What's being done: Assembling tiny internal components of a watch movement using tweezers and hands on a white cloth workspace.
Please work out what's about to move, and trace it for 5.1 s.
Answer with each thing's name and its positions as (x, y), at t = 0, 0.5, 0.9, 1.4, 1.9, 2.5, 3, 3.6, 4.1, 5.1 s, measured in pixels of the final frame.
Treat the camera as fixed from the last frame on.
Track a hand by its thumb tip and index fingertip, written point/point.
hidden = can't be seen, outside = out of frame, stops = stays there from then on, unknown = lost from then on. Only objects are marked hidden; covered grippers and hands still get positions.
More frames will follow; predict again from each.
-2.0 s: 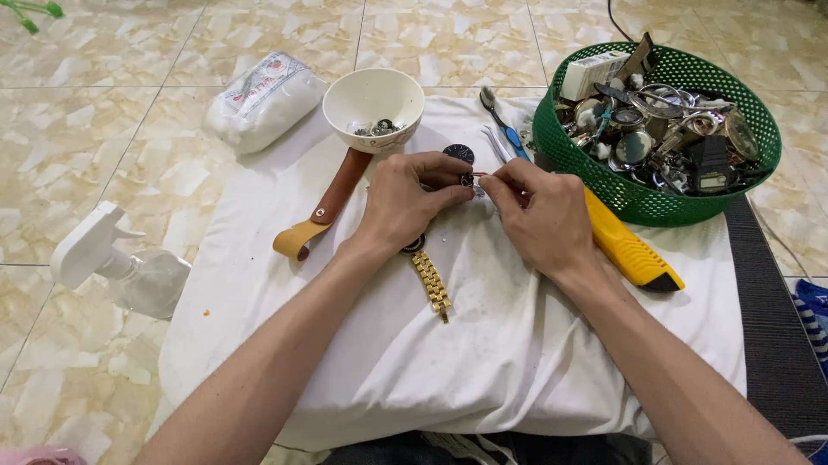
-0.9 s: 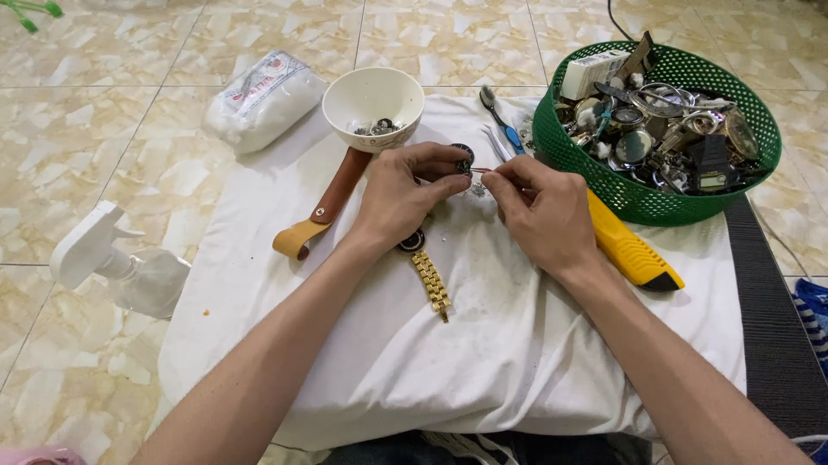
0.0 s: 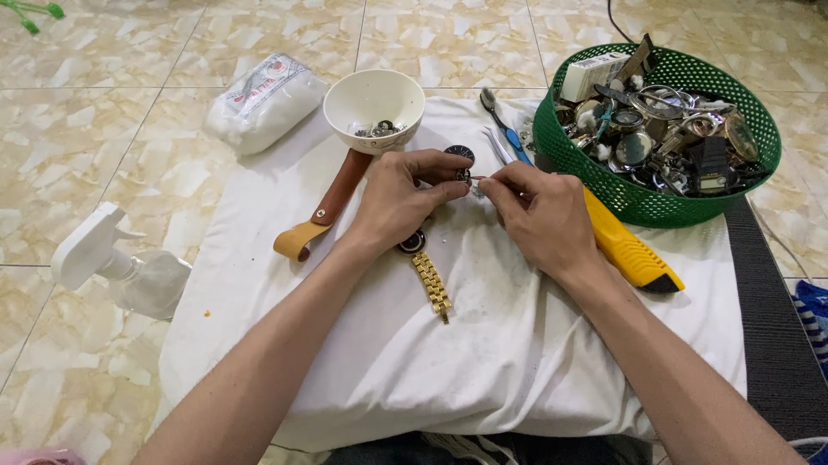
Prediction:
right hand: (493, 180)/(488, 188) (492, 184)/(487, 190) (492, 177)/(488, 190) (492, 184)/(486, 189) (489, 186)/(486, 194) (491, 177)/(488, 193) (491, 174)/(487, 184) (491, 175)/(487, 189) (490, 181)/(483, 206) (487, 183)/(488, 207)

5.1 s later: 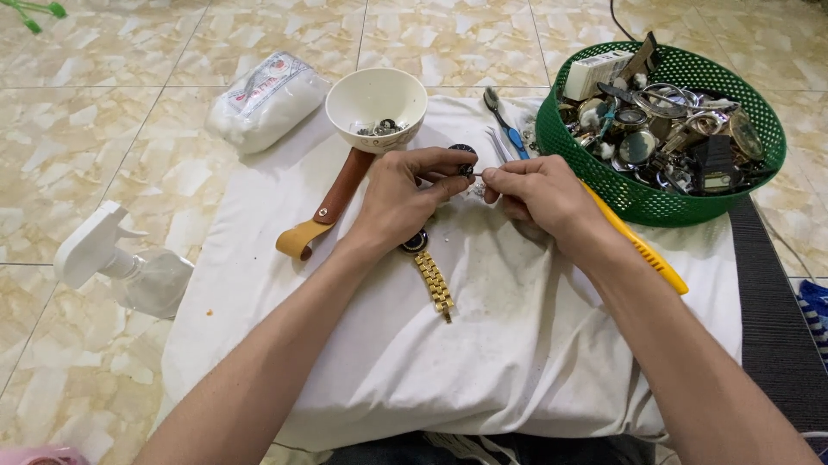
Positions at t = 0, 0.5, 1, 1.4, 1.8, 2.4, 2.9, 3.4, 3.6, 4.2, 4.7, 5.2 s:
left hand: (469, 186)/(478, 159) (475, 179)/(473, 154) (475, 182)/(461, 158) (475, 186)/(458, 166) stops
right hand: (489, 181)/(489, 205) (492, 171)/(486, 194) (489, 171)/(479, 184) (485, 175)/(480, 181) (482, 174)/(481, 178) (489, 170)/(482, 177) (486, 172)/(480, 178) (479, 175)/(478, 179) (486, 172)/(478, 180) (489, 173)/(482, 193) stops

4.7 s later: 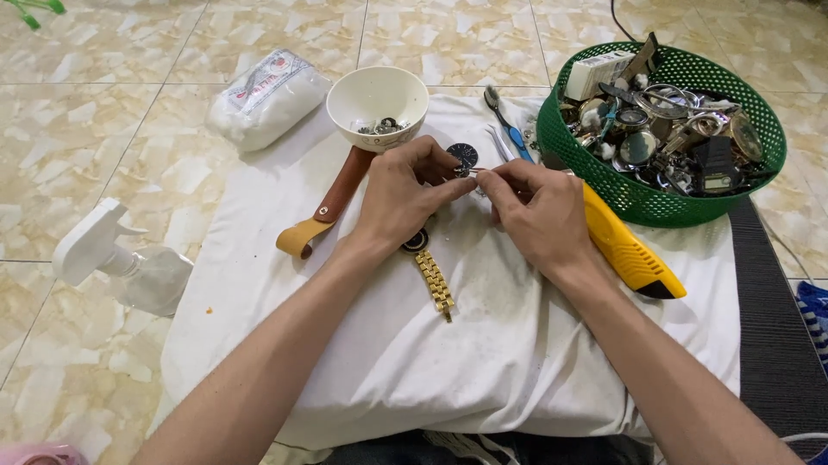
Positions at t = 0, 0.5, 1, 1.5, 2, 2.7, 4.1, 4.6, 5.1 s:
left hand: (471, 186)/(460, 170) (469, 188)/(460, 171) (467, 187)/(460, 171) (480, 193)/(476, 160) (474, 192)/(477, 154) (472, 183)/(459, 156) (469, 185)/(467, 161) stops

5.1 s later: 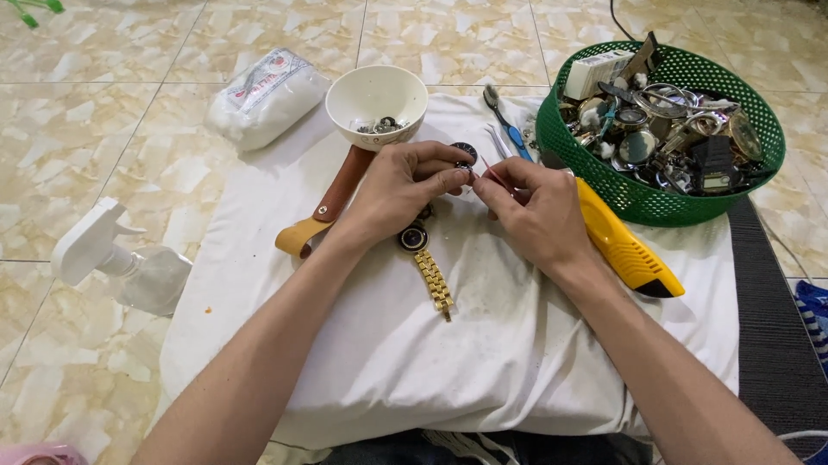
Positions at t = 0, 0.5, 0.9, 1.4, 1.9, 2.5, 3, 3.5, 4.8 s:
right hand: (483, 182)/(476, 183) (488, 186)/(478, 190) (487, 185)/(477, 189) (486, 182)/(479, 183) (483, 181)/(479, 180) (479, 178)/(487, 170) (479, 175)/(482, 172) (482, 176)/(484, 177) (482, 172)/(488, 171)

